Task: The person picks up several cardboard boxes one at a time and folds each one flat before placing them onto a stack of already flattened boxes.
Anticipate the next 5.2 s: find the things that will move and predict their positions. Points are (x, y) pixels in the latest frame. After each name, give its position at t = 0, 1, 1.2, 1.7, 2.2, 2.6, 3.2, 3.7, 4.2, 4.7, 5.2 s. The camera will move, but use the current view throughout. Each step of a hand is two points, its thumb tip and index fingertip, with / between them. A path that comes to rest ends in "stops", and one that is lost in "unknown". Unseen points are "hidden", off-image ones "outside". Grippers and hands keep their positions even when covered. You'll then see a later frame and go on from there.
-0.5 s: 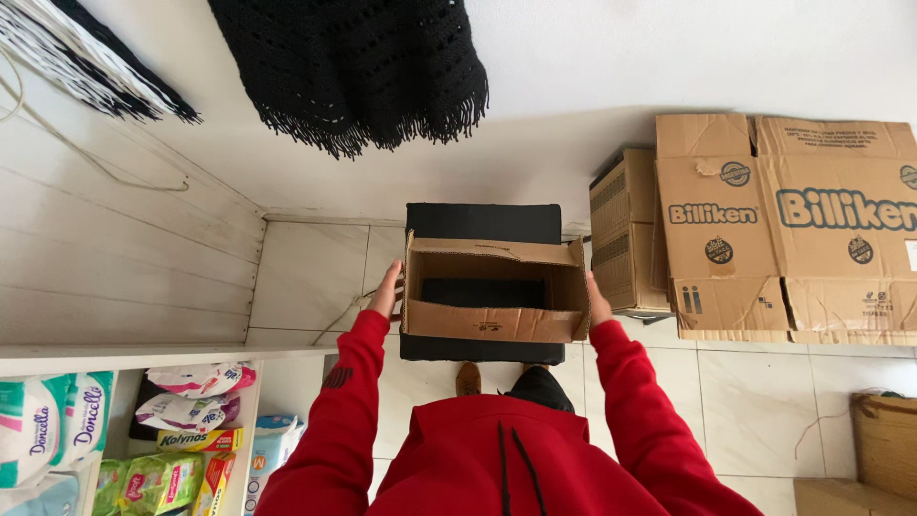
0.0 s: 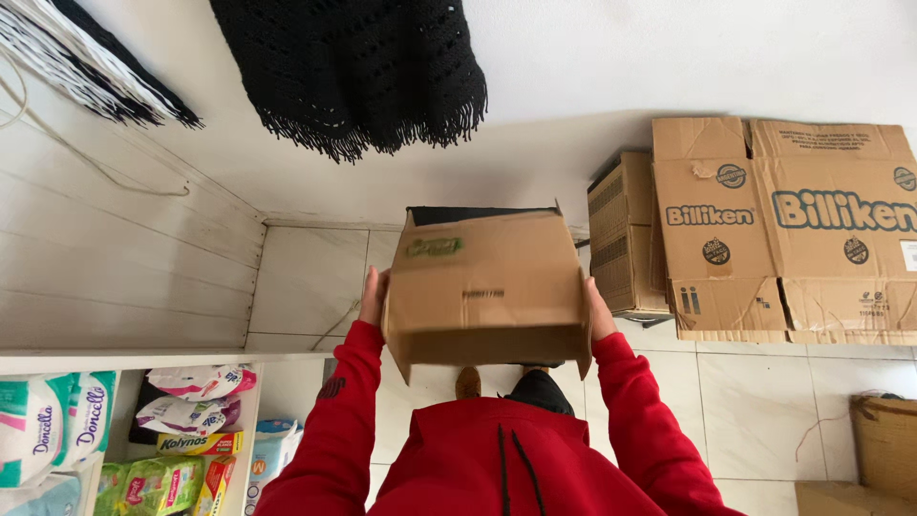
brown cardboard box with green Mogul logo: (487, 287) (469, 297) (472, 292) (485, 295) (613, 306) (754, 367) (808, 314) (803, 248) (798, 227) (817, 223) (806, 230)
left hand: (370, 269)/(397, 262) (344, 297)/(350, 279) (352, 298)/(351, 277) (364, 300)/(361, 278) (483, 267)/(483, 240) (626, 297)/(627, 277) (680, 278)/(673, 265) (691, 223)/(673, 212) (705, 220)/(674, 225) (754, 217)/(691, 198) (743, 231)/(706, 198)
right hand: (581, 279)/(574, 269) (575, 298)/(588, 286) (572, 292)/(588, 281) (592, 300)/(610, 292) (748, 356)/(768, 354) (902, 448)/outside outside outside outside outside (864, 263)/(867, 233)

